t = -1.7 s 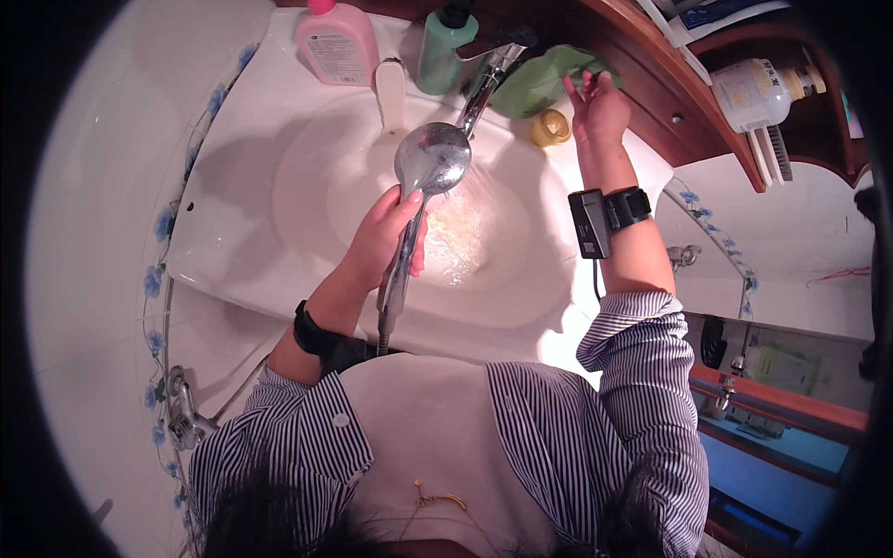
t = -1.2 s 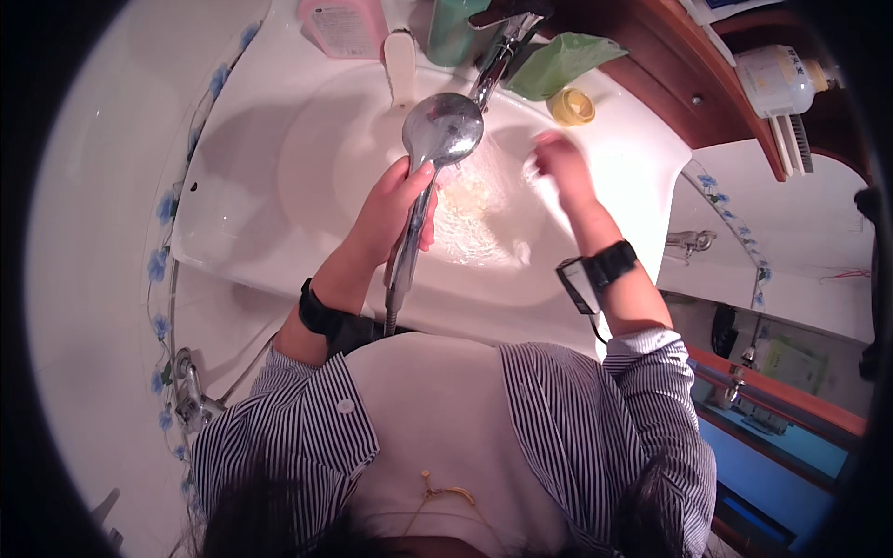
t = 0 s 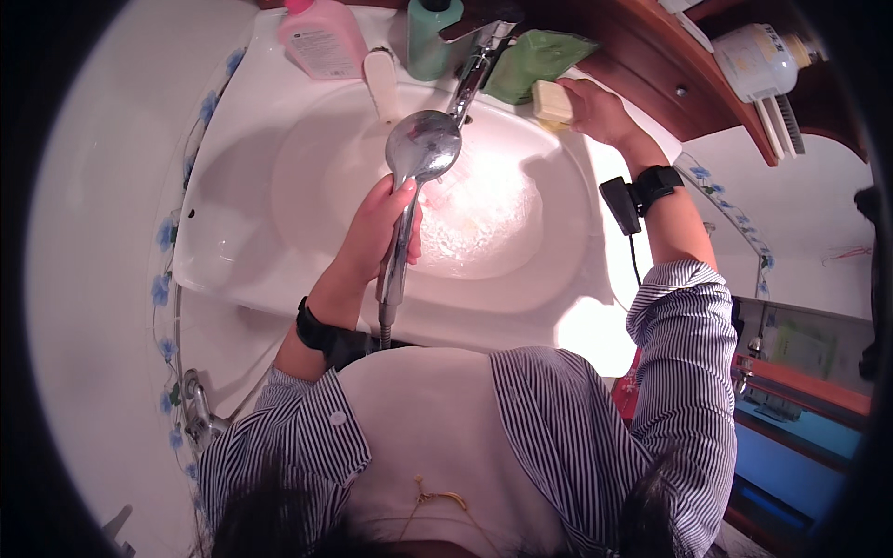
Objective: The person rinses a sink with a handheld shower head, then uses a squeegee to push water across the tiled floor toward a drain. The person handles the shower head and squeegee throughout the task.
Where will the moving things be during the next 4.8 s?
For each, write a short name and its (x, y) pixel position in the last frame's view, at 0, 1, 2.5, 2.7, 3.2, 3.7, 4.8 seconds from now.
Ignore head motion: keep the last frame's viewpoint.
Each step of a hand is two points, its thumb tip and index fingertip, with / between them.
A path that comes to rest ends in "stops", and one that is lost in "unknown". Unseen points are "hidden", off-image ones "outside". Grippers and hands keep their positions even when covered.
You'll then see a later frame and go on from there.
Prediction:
chrome handheld shower head: (419, 159) (421, 160) (445, 176) (449, 178) (439, 175) (445, 180) (468, 200)
pink plastic cup: hidden (464, 220) (474, 216) (474, 207) (465, 221) (480, 205) (470, 230)
pale yellow soap bar: (555, 102) (572, 107) stops
left hand: (408, 181)/(414, 200) (406, 177)/(414, 200) (451, 228)/(443, 209) (448, 235)/(443, 216) (446, 231)/(442, 198) (444, 230)/(443, 201) (458, 254)/(464, 227)
right hand: (573, 117)/(559, 79) (480, 234)/(471, 197) (482, 210)/(475, 205) (474, 216)/(465, 217) (469, 228)/(460, 228) (469, 232)/(479, 220) (482, 200)/(471, 194)

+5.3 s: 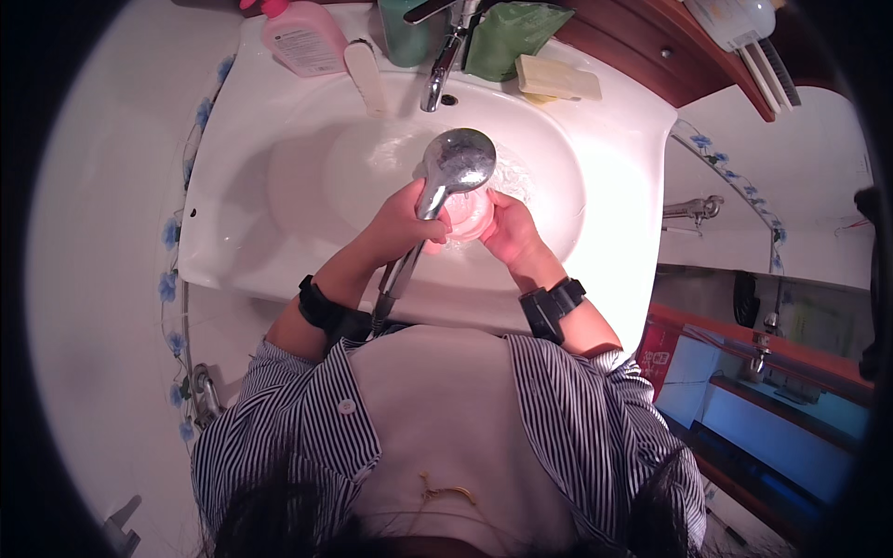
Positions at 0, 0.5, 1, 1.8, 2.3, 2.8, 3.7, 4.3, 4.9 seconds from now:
chrome handheld shower head: (452, 170) (438, 159) (447, 153) (410, 137) (271, 176) (281, 173) (315, 169) (332, 167) (340, 164)
pink plastic cup: (466, 213) (521, 220) (629, 145) stops
left hand: (445, 229)/(446, 202) (436, 218)/(435, 193) (447, 211)/(444, 188) (408, 203)/(405, 169) (294, 226)/(286, 199) (298, 227)/(294, 201) (323, 220)/(319, 197) (341, 225)/(338, 199) (353, 214)/(345, 195)
right hand: (495, 188)/(468, 187) (547, 188)/(526, 188) (576, 181)/(572, 161) (529, 170)/(510, 149) (306, 230)/(300, 201) (444, 192)/(430, 161) (456, 226)/(439, 205) (517, 212)/(512, 198) (456, 196)/(446, 188)

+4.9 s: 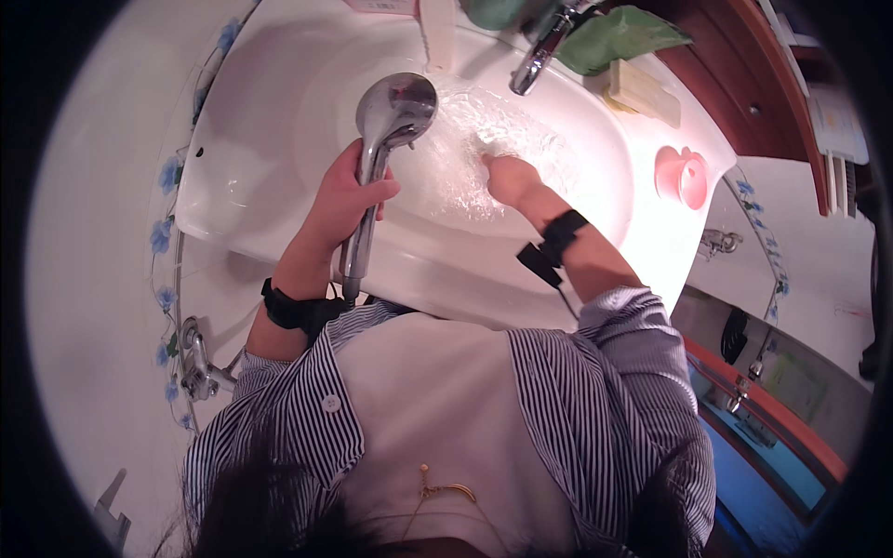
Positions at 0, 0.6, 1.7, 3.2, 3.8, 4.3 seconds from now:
chrome handheld shower head: (389, 123) (385, 110) (307, 318) (421, 331) (411, 340) (448, 326)
long-handled green squeegee brush: hidden hidden hidden (663, 246) (657, 242) (635, 268)
left hand: (396, 184)/(388, 158) (409, 140)/(396, 129) (387, 388)/(369, 363) (439, 372)/(432, 366) (433, 374)/(428, 370) (465, 362)/(459, 359)
right hand: (498, 176)/(487, 163) (416, 198)/(394, 210) (349, 361)/(354, 356) (679, 257)/(680, 256) (678, 258)/(680, 249) (652, 287)/(653, 287)

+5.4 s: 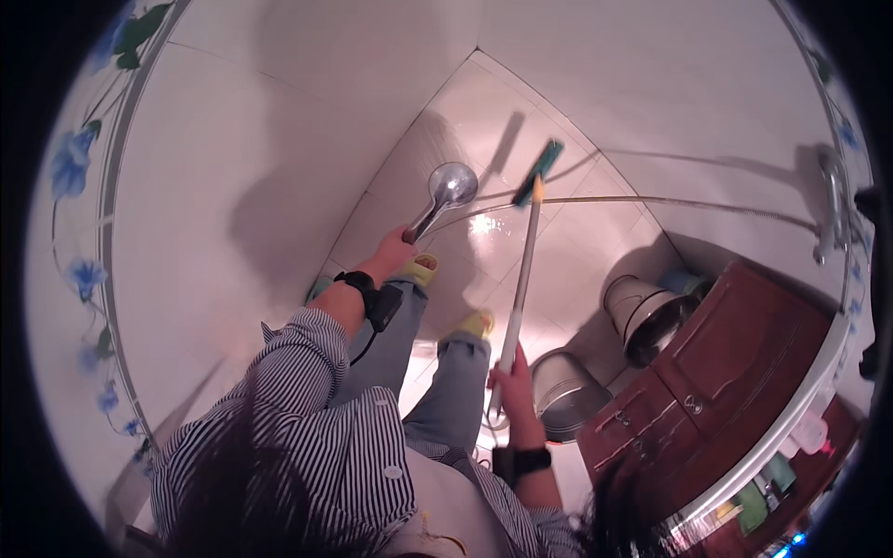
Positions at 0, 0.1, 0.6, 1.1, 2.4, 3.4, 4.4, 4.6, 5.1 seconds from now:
chrome handheld shower head: (448, 191) (444, 177) (442, 160) (425, 140) (436, 174) (457, 203) (486, 223) (478, 221) (466, 219)
long-handled green squeegee brush: (529, 254) (509, 197) (480, 125) (472, 96) (495, 136) (553, 153) (565, 166) (525, 218) (496, 287)
left hand: (417, 253)/(413, 243) (415, 240)/(411, 230) (427, 216)/(421, 208) (406, 189)/(403, 180) (403, 211)/(402, 197) (413, 225)/(421, 207) (434, 219)/(446, 209) (424, 211)/(436, 204) (417, 222)/(427, 214)
right hand: (493, 372)/(509, 341) (503, 293)/(518, 261) (483, 168)/(488, 159) (463, 140)/(473, 126) (485, 183)/(496, 175) (525, 197)/(541, 187) (530, 209)/(546, 195) (501, 300)/(519, 278) (492, 421)/(502, 398)

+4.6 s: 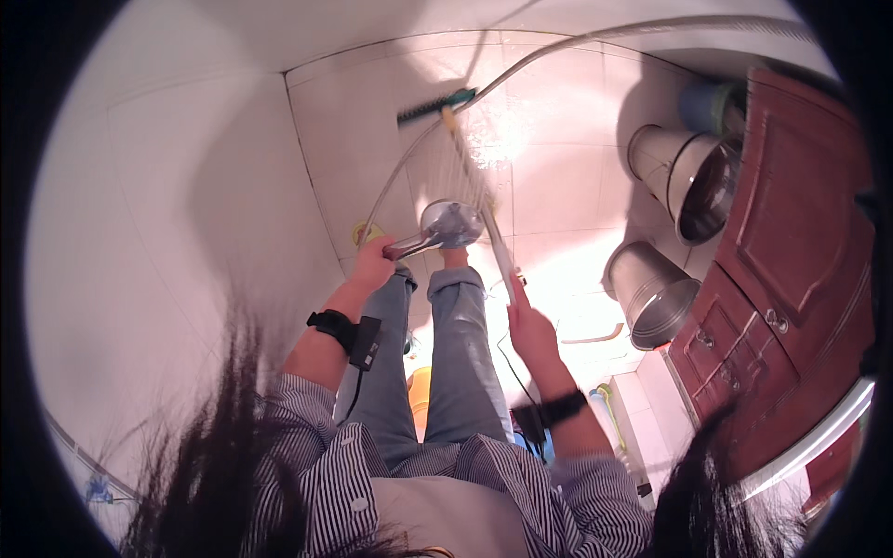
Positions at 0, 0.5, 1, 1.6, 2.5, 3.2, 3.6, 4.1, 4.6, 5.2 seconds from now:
chrome handheld shower head: (445, 227) (435, 231) (462, 205) (487, 144) (555, 142) (578, 132) (560, 146) (557, 140) (544, 145) (547, 144)
long-handled green squeegee brush: (483, 202) (501, 294) (568, 262) (535, 178) (589, 192) (680, 103) (614, 147) (681, 132) (630, 99) (639, 122)
left hand: (388, 264)/(394, 246) (390, 280)/(395, 260) (396, 228)/(401, 218) (424, 177)/(427, 148) (500, 176)/(504, 158) (525, 153)/(531, 134) (505, 167)/(509, 143) (502, 157)/(509, 138) (493, 158)/(496, 132) (491, 154)/(496, 130)
right hand: (510, 310)/(517, 275) (562, 424)/(562, 400) (567, 347)/(583, 320) (523, 266)/(543, 238) (568, 273)/(588, 251) (648, 122)/(660, 118) (557, 205)/(587, 193) (665, 130)/(662, 126) (611, 128)/(592, 120) (620, 147)/(597, 149)

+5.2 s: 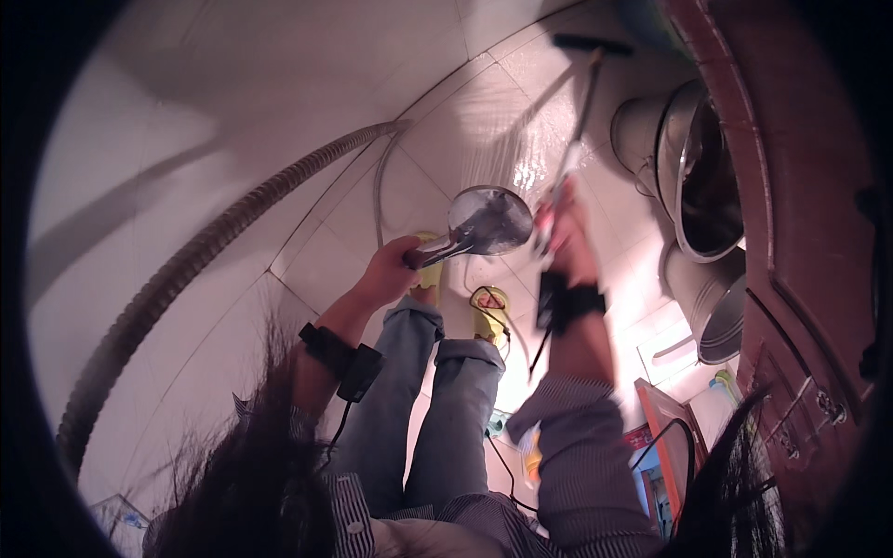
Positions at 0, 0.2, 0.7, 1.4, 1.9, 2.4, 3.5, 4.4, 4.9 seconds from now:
chrome handheld shower head: (483, 225) (479, 224) (479, 241) (534, 313) (561, 291) (573, 307) (609, 310) (628, 346) (623, 342)
long-handled green squeegee brush: (580, 121) (574, 133) (587, 169) (666, 255) (628, 292) (673, 203) (662, 240) (663, 280) (664, 287)
left hand: (420, 281)/(420, 245) (418, 279)/(418, 244) (412, 289)/(416, 260) (467, 326)/(480, 304) (506, 330)/(514, 301) (518, 334)/(524, 311) (538, 311)/(545, 302) (555, 318)/(565, 311) (552, 316)/(562, 311)
right hand: (572, 172)/(546, 192) (553, 192)/(521, 211) (571, 231)/(548, 256) (639, 294)/(640, 304) (608, 367)/(628, 340) (657, 269)/(674, 233) (644, 298)/(668, 253) (646, 318)/(662, 299) (639, 345)/(651, 335)

